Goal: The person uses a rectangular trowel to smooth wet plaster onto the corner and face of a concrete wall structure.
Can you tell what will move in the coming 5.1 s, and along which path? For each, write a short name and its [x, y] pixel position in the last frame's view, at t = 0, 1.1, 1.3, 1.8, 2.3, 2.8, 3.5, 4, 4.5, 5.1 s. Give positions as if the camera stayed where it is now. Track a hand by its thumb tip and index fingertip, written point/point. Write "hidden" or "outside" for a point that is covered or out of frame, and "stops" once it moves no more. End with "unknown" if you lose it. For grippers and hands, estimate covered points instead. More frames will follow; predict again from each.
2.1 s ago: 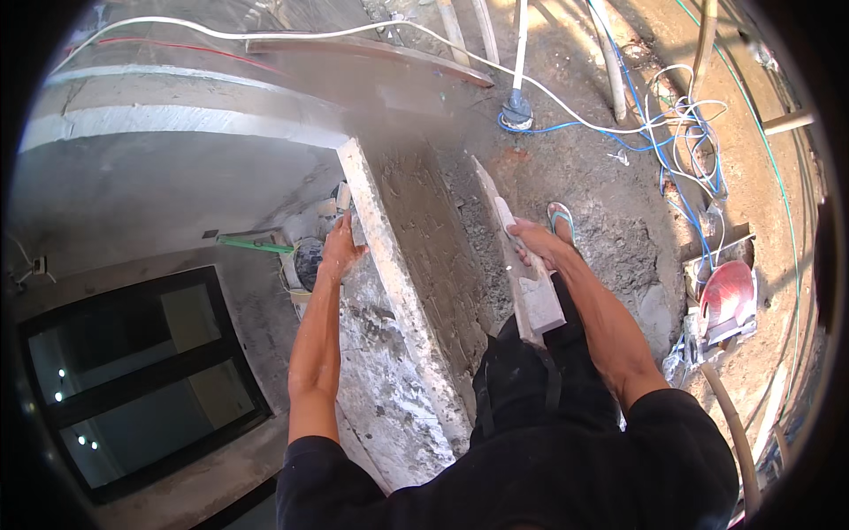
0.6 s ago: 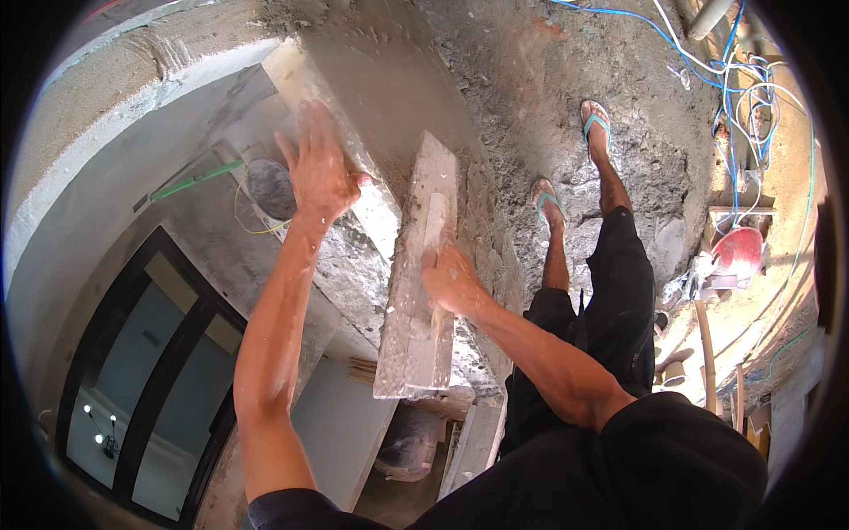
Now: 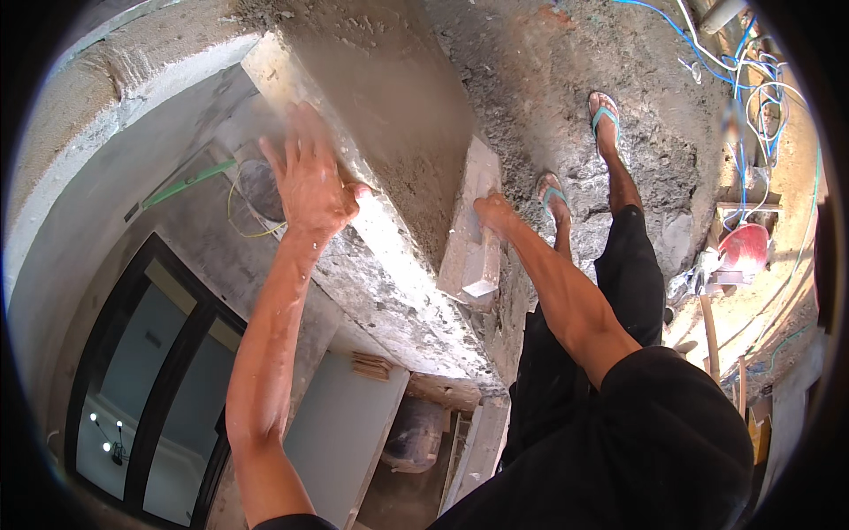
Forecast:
rectangular wooden plastering trowel: [474, 221] [473, 203] [448, 219] [492, 215] [428, 250] [464, 194] [481, 203] [448, 174] [474, 177] [402, 228]
right hand: [479, 201]/[480, 209] [478, 185]/[478, 186] [455, 209]/[455, 208] [493, 192]/[494, 192] [439, 241]/[446, 230] [474, 178]/[470, 185] [487, 185]/[486, 190] [448, 163]/[452, 160] [480, 159]/[481, 166] [417, 236]/[426, 209]

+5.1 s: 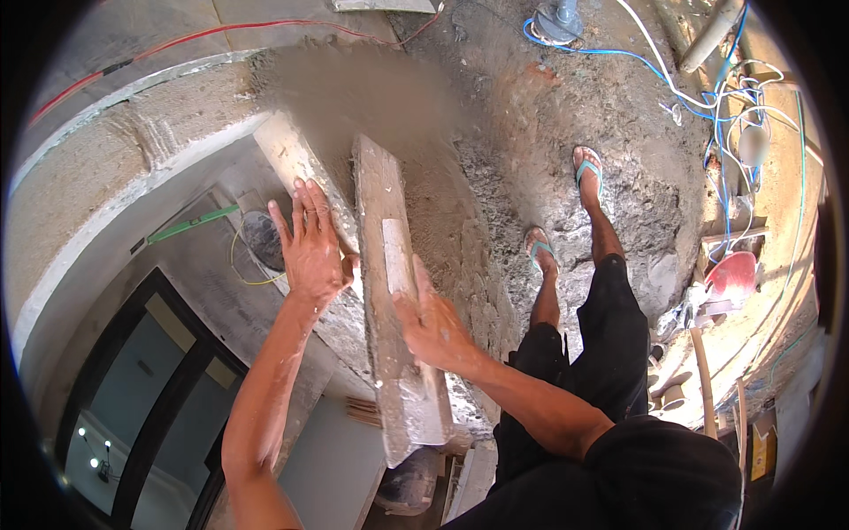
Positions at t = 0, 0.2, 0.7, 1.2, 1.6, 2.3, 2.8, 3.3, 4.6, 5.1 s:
rectangular wooden plastering trowel: [395, 291] [461, 264] [429, 272] [409, 269] [403, 236] [406, 183] [417, 176] [413, 154] [430, 176] [397, 170]
left hand: [368, 251]/[310, 182] [335, 242]/[265, 168] [354, 224]/[290, 142] [329, 224]/[291, 143] [338, 226]/[294, 148] [346, 224]/[299, 142] [335, 227]/[293, 141] stops
right hand: [408, 300]/[416, 274] [460, 265]/[468, 241] [427, 255]/[432, 246] [416, 236]/[417, 233] [405, 207]/[406, 212] [411, 167]/[412, 175] [415, 162]/[414, 167] [420, 126]/[421, 133] [430, 163]/[431, 168] [398, 147]/[408, 148]

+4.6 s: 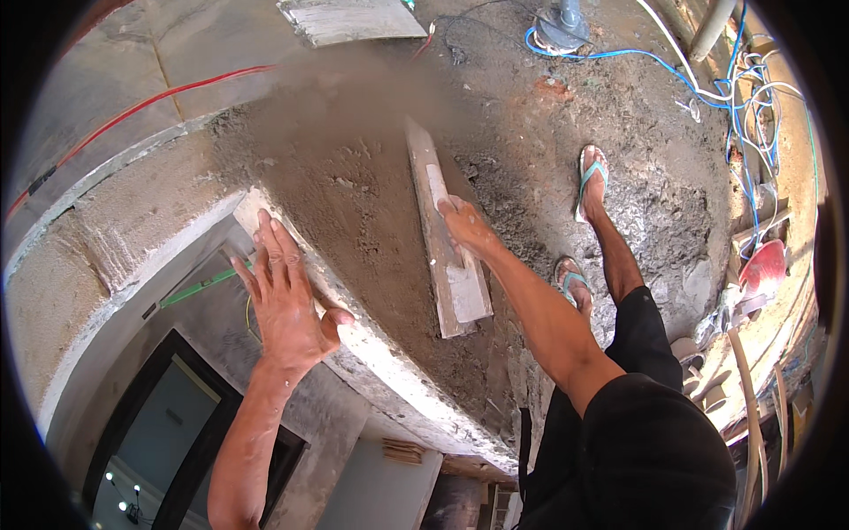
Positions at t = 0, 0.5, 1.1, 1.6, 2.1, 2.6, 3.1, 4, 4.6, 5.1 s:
rectangular wooden plastering trowel: [446, 228] [407, 233] [418, 191] [420, 174] [393, 210] [415, 200] [433, 231] [359, 98] [368, 134] [375, 176]
left hand: [349, 308]/[275, 225] [351, 311]/[274, 228] [349, 319]/[274, 229] [363, 314]/[275, 232] [349, 315]/[272, 231] [353, 310]/[283, 224] [351, 302]/[266, 217] [365, 287]/[272, 198] [359, 302]/[265, 212] [353, 301]/[263, 212]
right hand: [443, 214]/[445, 217] [404, 207]/[416, 203] [417, 161]/[432, 169] [408, 157]/[425, 152] [394, 178]/[413, 169] [402, 174]/[421, 180] [427, 233]/[440, 195] [342, 65]/[346, 65] [350, 129]/[374, 88] [358, 152]/[368, 129]

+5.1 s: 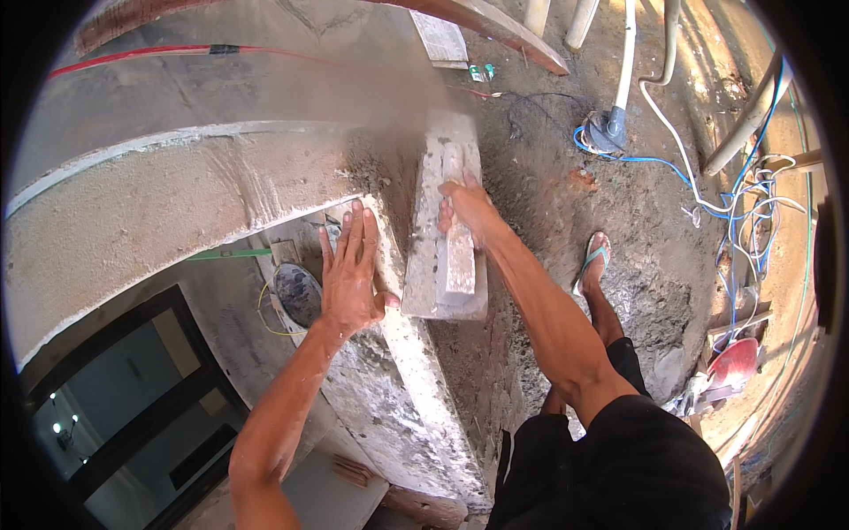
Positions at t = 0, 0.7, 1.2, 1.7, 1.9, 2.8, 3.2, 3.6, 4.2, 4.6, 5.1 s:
rectangular wooden plastering trowel: [447, 216] [443, 234] [427, 200] [429, 265] [427, 287] [414, 256] [447, 375] [431, 358] [473, 279] [440, 224] [461, 272]
left hand: [417, 302]/[367, 213] [401, 304]/[362, 216] [386, 303]/[367, 212] [403, 302]/[365, 215] [402, 300]/[362, 213] [384, 296]/[368, 212] [394, 298]/[361, 213] [391, 299]/[361, 213] [409, 299]/[361, 216] [402, 302]/[361, 214] [400, 306]/[357, 218]
right hand: [442, 194]/[451, 178] [435, 208]/[452, 184] [424, 171]/[433, 154] [438, 274]/[442, 249] [436, 291]/[452, 250] [426, 263]/[435, 237] [460, 392]/[471, 354] [445, 378]/[459, 340] [476, 262]/[474, 272] [454, 208]/[455, 205] [474, 263]/[473, 259]

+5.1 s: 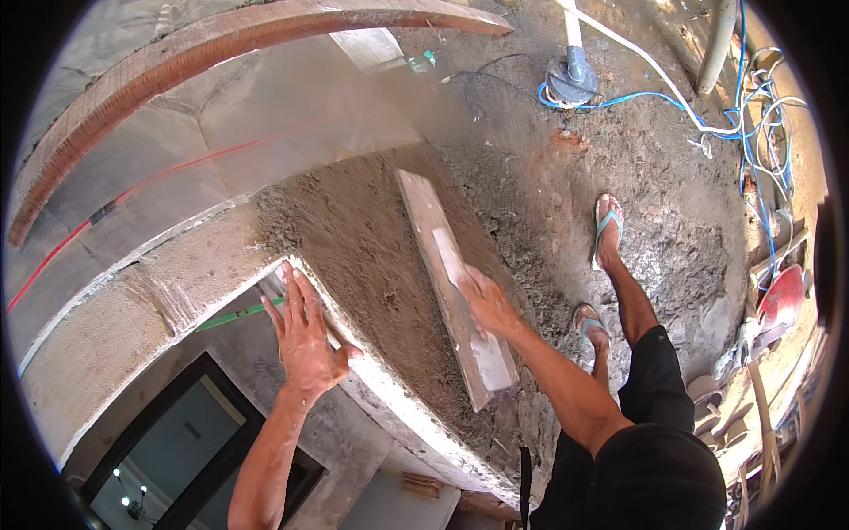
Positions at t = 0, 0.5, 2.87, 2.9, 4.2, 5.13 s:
rectangular wooden plastering trowel: [455, 285] [483, 283] [392, 263] [394, 257] [728, 354] [749, 447]
left hand: [378, 348]/[303, 271] [386, 344]/[311, 263] [383, 341]/[306, 262] [382, 341]/[305, 263] [444, 439]/[397, 414] [494, 464]/[445, 414]
right hand: [464, 273]/[467, 267] [487, 270]/[484, 275] [392, 244]/[407, 227] [391, 235]/[404, 219] [752, 341]/[737, 335] [762, 448]/[768, 424]

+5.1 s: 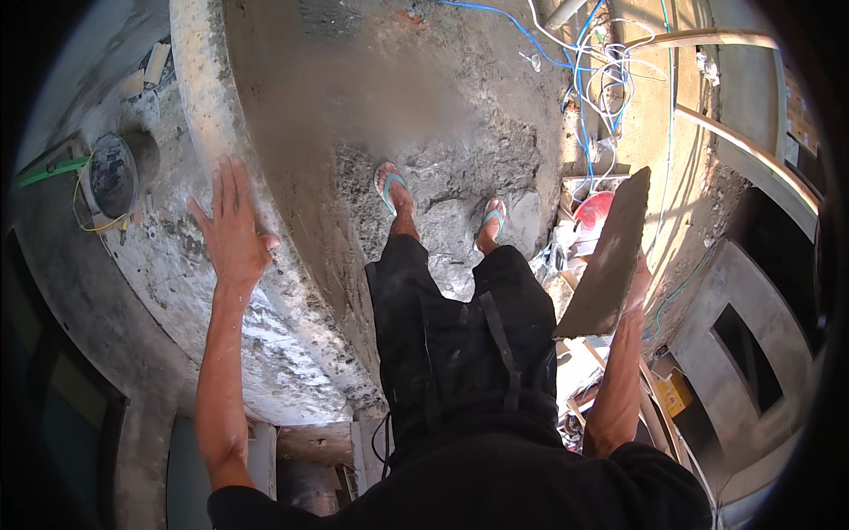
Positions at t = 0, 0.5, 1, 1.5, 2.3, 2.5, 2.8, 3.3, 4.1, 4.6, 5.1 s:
rectangular wooden plastering trowel: [609, 260] [565, 219] [360, 262] [349, 291] [333, 310] [334, 336] [338, 242] [324, 262] [326, 269] [328, 182] [317, 231]
left hand: [295, 238]/[236, 164] [291, 234]/[225, 165] [286, 237]/[222, 169] [260, 234]/[225, 159] [258, 235]/[231, 157] [257, 240]/[224, 163] [276, 234]/[228, 158] [268, 235]/[229, 159] stops
right hand: [628, 255]/[623, 236] [585, 203]/[568, 204] [368, 238]/[360, 236] [356, 285]/[360, 269] [334, 307]/[343, 292] [347, 339]/[351, 301] [344, 224]/[343, 222] [326, 248]/[326, 249] [328, 263]/[330, 261] [332, 163]/[329, 171] [320, 221]/[322, 220]

